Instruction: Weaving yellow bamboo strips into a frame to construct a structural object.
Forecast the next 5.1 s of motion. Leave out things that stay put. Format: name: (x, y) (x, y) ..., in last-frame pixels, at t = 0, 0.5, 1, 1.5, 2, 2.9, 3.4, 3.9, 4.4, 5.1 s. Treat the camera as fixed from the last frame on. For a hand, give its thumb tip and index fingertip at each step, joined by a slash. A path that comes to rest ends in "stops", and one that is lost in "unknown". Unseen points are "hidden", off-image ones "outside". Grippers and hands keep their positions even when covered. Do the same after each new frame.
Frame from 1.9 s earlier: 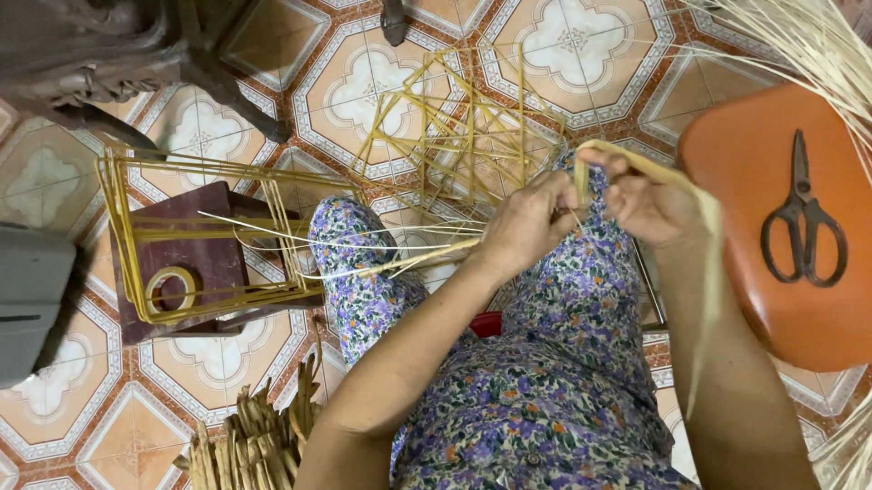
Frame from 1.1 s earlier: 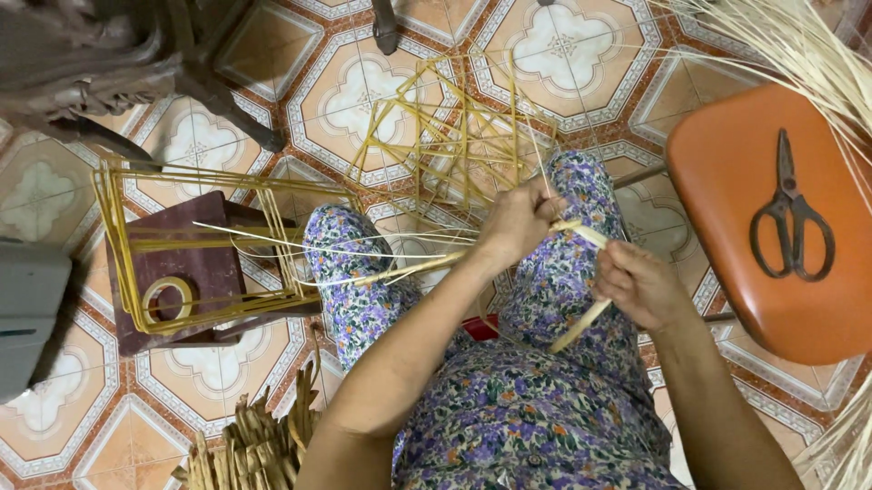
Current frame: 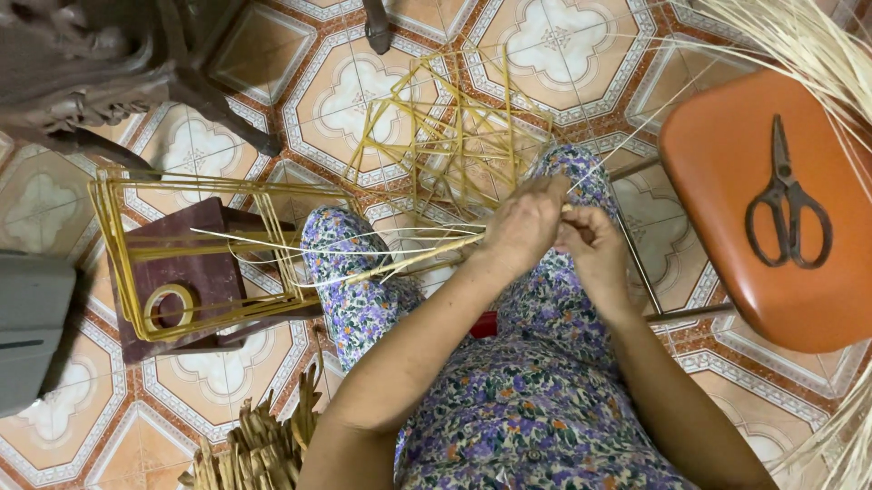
woven frame with thin white strips: (456, 245) (450, 255) (454, 254) (454, 248) (445, 254) (443, 258) (444, 253) (445, 250) (447, 253) (453, 252)
flat pale dried fiber strip: (568, 212) (580, 319) (709, 214) (578, 228) (580, 241) (617, 254) (602, 262) (622, 284) (633, 298) (659, 303)
left hand: (549, 218)/(554, 200) (576, 228)/(558, 218) (556, 227)/(549, 220) (527, 209)/(546, 193) (545, 228)/(551, 218) (569, 238)/(574, 216) (560, 233)/(576, 213) (575, 251)/(578, 216) (560, 229)/(572, 214) (575, 235)/(579, 219)
right hand: (560, 229)/(561, 220) (575, 255)/(553, 253) (776, 220)/(767, 215) (578, 192)/(572, 182) (581, 214)/(576, 205) (676, 242)/(667, 263) (672, 252)/(655, 285) (718, 303)/(695, 339) (755, 348)/(725, 378) (794, 346)/(765, 373)

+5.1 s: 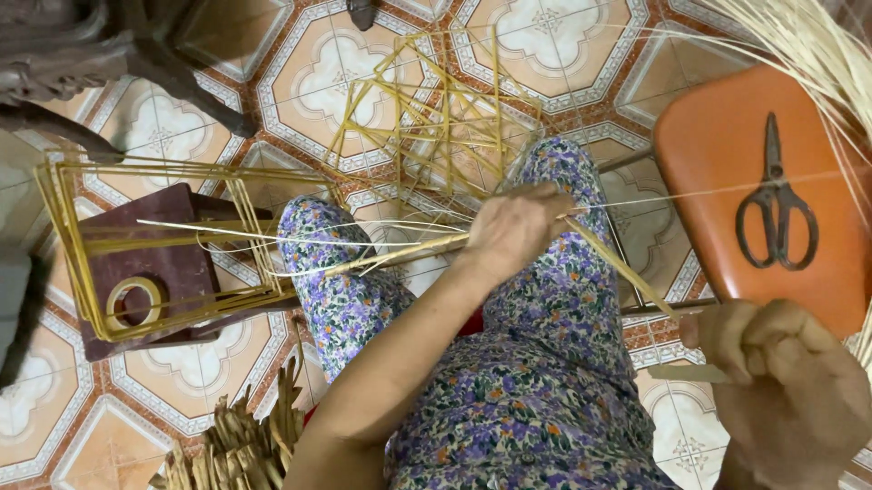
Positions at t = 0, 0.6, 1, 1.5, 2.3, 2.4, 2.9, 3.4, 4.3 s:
dark metal scissors: (774, 192) (777, 197) (791, 228) (630, 273) (743, 251) (786, 244) (755, 275) (755, 275) hidden
woven frame with thin white strips: (447, 244) (446, 244) (416, 256) (400, 260) (370, 270) (370, 270) (370, 270) (370, 270) (316, 257)
flat pale dried fiber strip: (654, 297) (664, 137) (640, 63) (685, 74) (609, 35) (612, 36) (724, 116) hidden hidden
left hand: (570, 225)/(574, 209) (594, 211)/(579, 207) (604, 185)/(595, 178) (612, 185)/(610, 172) (607, 145)/(580, 156) (635, 111)/(631, 108) (674, 218)/(676, 176) (412, 332)/(414, 313) (359, 253)/(351, 247)
right hand: (791, 344)/(759, 370) (807, 235)/(811, 224) (797, 264)/(814, 238) (635, 297)/(643, 254) (735, 277)/(753, 249) (771, 267)/(804, 248) (707, 197)/(706, 166) unknown

